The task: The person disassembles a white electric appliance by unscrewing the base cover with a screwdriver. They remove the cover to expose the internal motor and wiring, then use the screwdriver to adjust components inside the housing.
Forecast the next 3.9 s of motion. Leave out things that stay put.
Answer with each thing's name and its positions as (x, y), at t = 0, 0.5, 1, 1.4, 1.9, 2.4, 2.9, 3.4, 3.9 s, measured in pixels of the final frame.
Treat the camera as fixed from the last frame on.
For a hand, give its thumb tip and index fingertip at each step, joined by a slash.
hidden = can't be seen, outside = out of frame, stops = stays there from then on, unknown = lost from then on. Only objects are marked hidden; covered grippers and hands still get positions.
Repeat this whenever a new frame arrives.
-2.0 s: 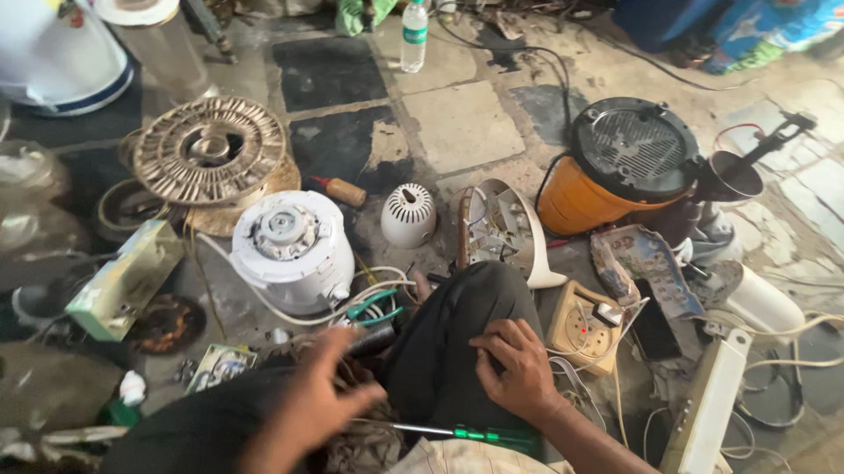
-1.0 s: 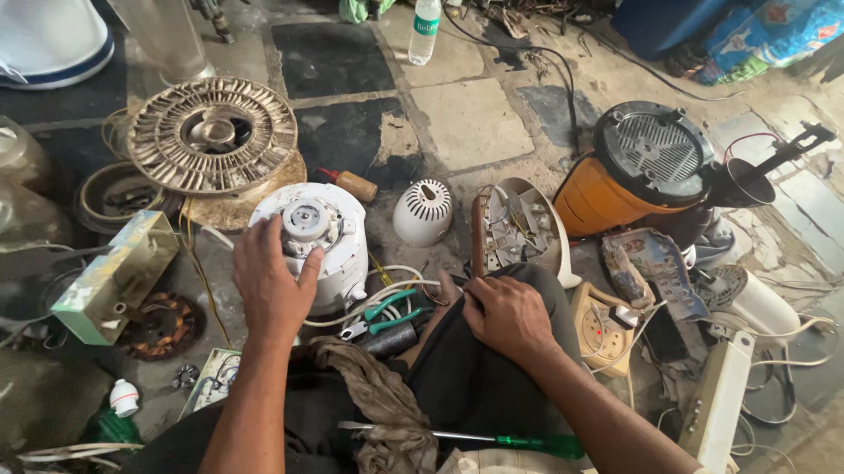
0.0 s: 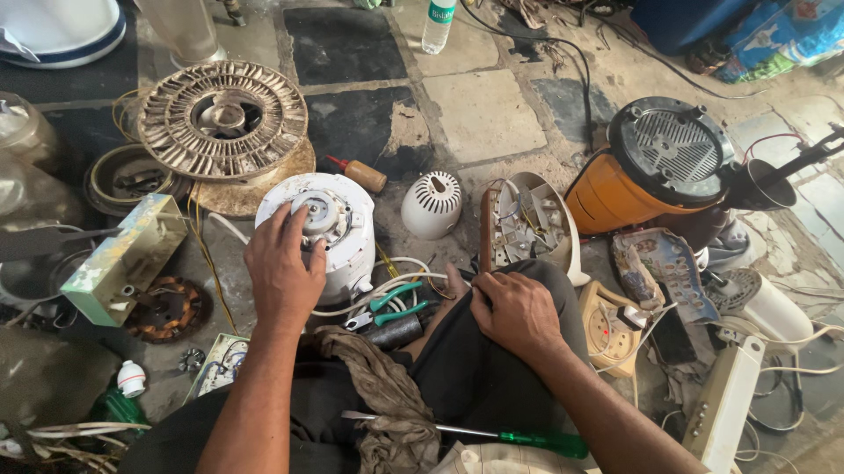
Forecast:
white mixer grinder base: (318, 237) (317, 238) (315, 239) (315, 255) (307, 254) (299, 249) (295, 264) (298, 267) (314, 285)
left hand: (323, 247)/(301, 207) (324, 247)/(276, 194) (274, 238)/(244, 220) (227, 261)/(248, 258) (221, 259)/(259, 256) (252, 243)/(234, 229) (228, 255)/(252, 249) (205, 267)/(252, 256) (220, 285)/(259, 279)
right hand: (475, 294)/(479, 286) (474, 294)/(478, 286) (425, 263)/(424, 246) (375, 217)/(368, 229) (360, 218)/(339, 229) (327, 235)/(333, 214) (325, 242)/(327, 212) (308, 299)/(279, 222) (291, 287)/(278, 215)

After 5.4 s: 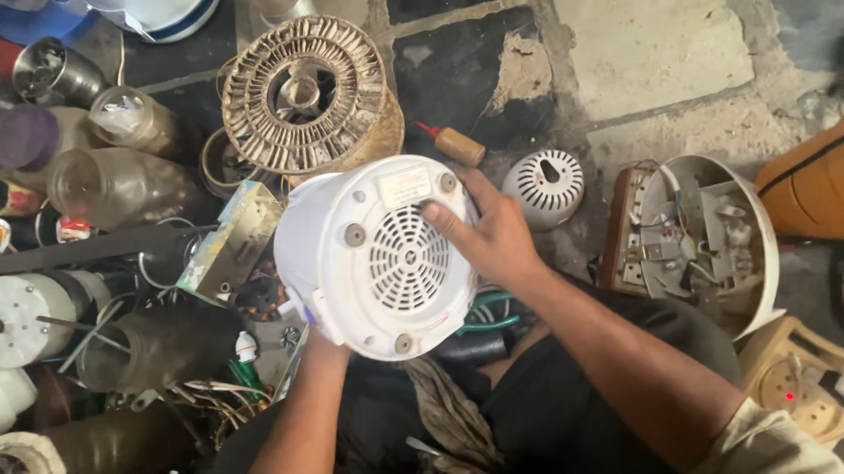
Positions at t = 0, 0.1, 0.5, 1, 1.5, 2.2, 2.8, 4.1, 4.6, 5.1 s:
white mixer grinder base: (378, 257) (384, 264) (402, 261) (403, 259) (405, 257) (403, 245) (411, 251) (400, 235) (388, 250) (392, 240)
left hand: (330, 248)/(359, 231) (333, 249)/(360, 232) (348, 252)/(372, 236) (355, 253)/(374, 238) (353, 254)/(373, 237) (345, 254)/(366, 237) (334, 254)/(363, 236) (358, 243)/(331, 219) (350, 253)/(305, 225) (341, 254)/(305, 230)
right hand: (426, 212)/(444, 177) (432, 218)/(448, 187) (444, 215)/(461, 192) (451, 216)/(463, 196) (454, 215)/(465, 195) (461, 221)/(470, 184) (457, 204)/(464, 189) (518, 261)/(525, 225) (511, 338)/(503, 307) (514, 328)/(500, 304)

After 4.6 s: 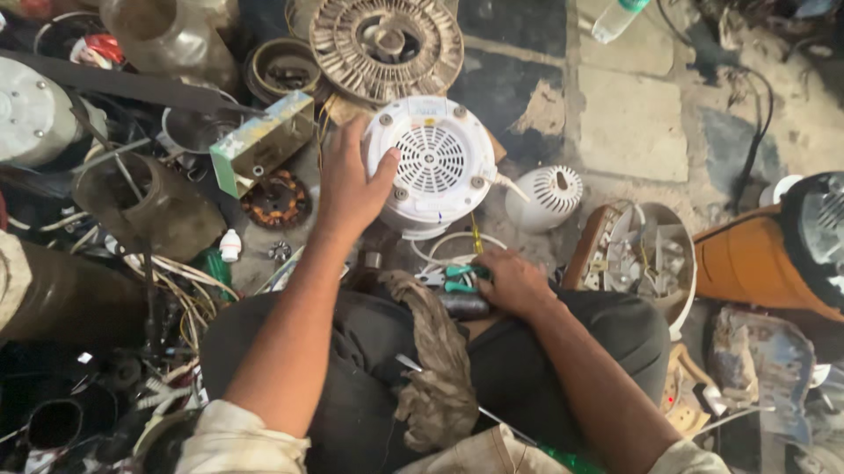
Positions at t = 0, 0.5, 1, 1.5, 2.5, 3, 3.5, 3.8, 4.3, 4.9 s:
green screwdriver with yellow-sleeved shaft: hidden hidden hidden hidden hidden (489, 257) (550, 217) (542, 156) (468, 137) (382, 133)
left hand: (393, 155)/(363, 116) (379, 156)/(356, 122) (377, 148)/(354, 112) (384, 151)/(365, 119) (394, 146)/(377, 118) (396, 147)/(378, 117) (397, 148)/(368, 111) (385, 143)/(366, 113) (353, 142)/(371, 129) (366, 135)/(372, 122)
right hand: (478, 284)/(476, 259) (482, 277)/(475, 256) (502, 409)/(507, 401) (517, 330)/(514, 316) (500, 277)/(497, 269) (503, 251)/(502, 234) (538, 228)/(554, 206) (529, 160)/(604, 87) (460, 147)/(510, 76) (365, 142)/(371, 83)

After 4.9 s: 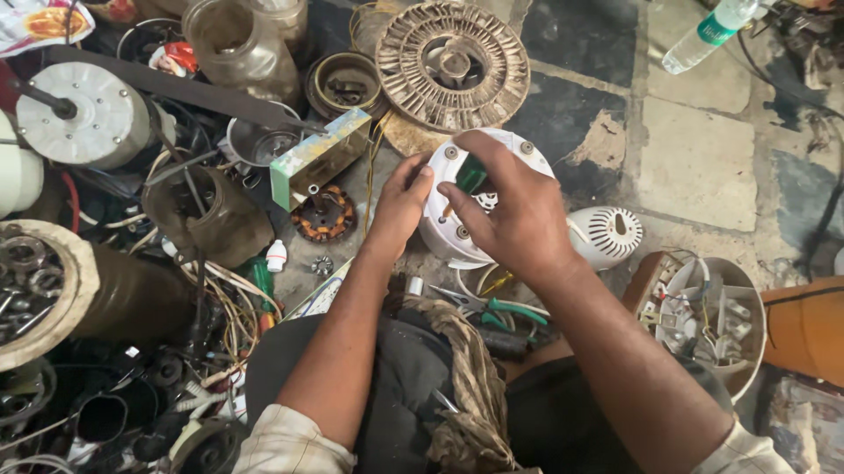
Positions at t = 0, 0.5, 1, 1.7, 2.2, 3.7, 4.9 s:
green screwdriver with yellow-sleeved shaft: (464, 184) (451, 203) (448, 194) (439, 194) (445, 190) (458, 184) (623, 141)
left hand: (429, 170)/(434, 156) (445, 190)/(436, 148) (445, 170)/(433, 147) (439, 170)/(422, 145) (437, 169)/(428, 143) (446, 167)/(428, 144) (454, 193)/(426, 162)
right hand: (444, 190)/(463, 136) (453, 154)/(443, 178) (440, 181)/(440, 153) (450, 185)/(449, 160) (465, 205)/(427, 156) (476, 198)/(460, 168) (635, 137)/(661, 103)

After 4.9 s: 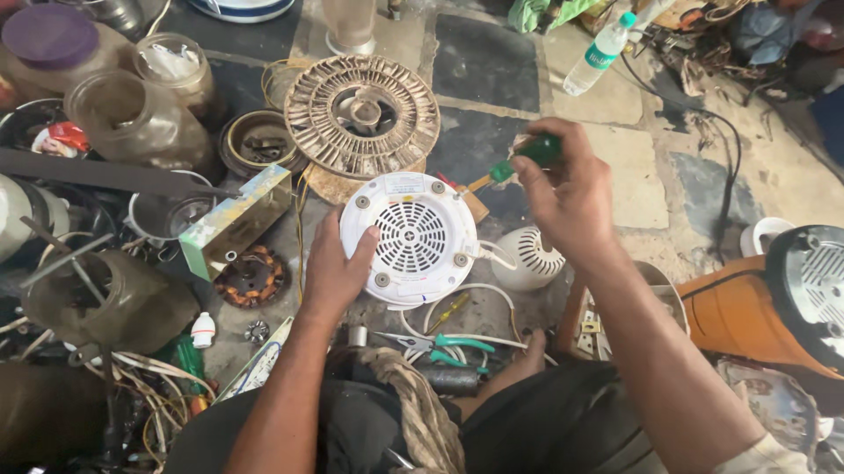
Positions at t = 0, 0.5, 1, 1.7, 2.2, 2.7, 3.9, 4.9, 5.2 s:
green screwdriver with yellow-sleeved shaft: (509, 166) (483, 160) (476, 163) (475, 169) (485, 161) (489, 164) (495, 165) (493, 294) (466, 272)
left hand: (372, 232)/(341, 205) (372, 233)/(345, 205) (364, 232)/(345, 204) (371, 231)/(347, 204) (375, 232)/(346, 202) (377, 233)/(348, 204) (377, 233)/(347, 202) (356, 303)/(362, 283) (330, 269)/(331, 250)
right hand: (518, 161)/(533, 129) (484, 147)/(474, 119) (498, 106)/(479, 145) (477, 160)/(461, 144) (482, 164)/(485, 136) (497, 165)/(489, 139) (497, 162)/(503, 144) (513, 291)/(512, 271) (481, 275)/(496, 254)

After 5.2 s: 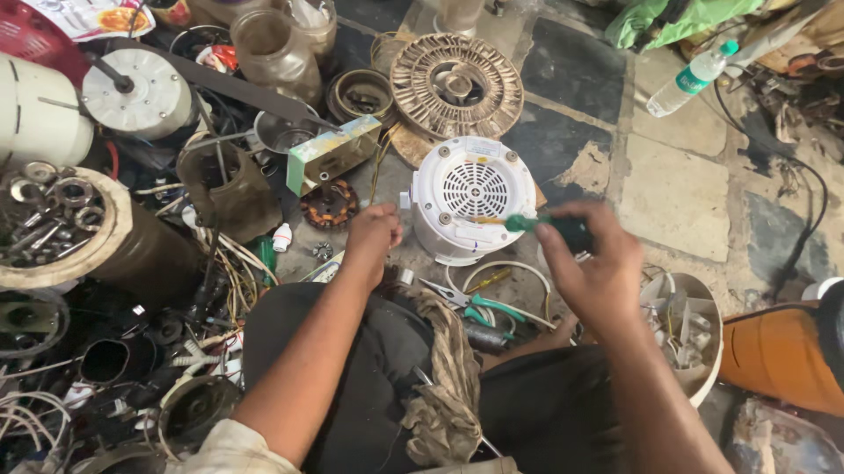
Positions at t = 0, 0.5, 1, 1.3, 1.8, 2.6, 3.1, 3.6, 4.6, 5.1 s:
white mixer grinder base: (472, 198) (455, 196) (453, 195) (450, 194) (446, 193) (447, 193) (449, 193) (449, 195) (447, 194) (454, 188)
green screwdriver with yellow-sleeved shaft: (530, 225) (475, 191) (468, 181) (458, 182) (453, 185) (431, 150) (444, 147) (439, 160) (450, 134) (494, 267)
left hand: (397, 218)/(402, 204) (396, 215)/(398, 202) (396, 214)/(400, 200) (395, 214)/(400, 199) (396, 215)/(401, 199) (397, 214)/(401, 196) (389, 203)/(400, 197) (390, 203)/(402, 198) (396, 203)/(404, 197) (392, 203)/(396, 187)
right hand: (543, 230)/(561, 215) (487, 187)/(503, 172) (480, 177)/(495, 162) (464, 178)/(482, 162) (460, 182)/(476, 165) (410, 128)/(448, 118) (431, 118)/(465, 113) (425, 136)/(457, 128) (462, 130)/(452, 73) (489, 279)/(477, 246)

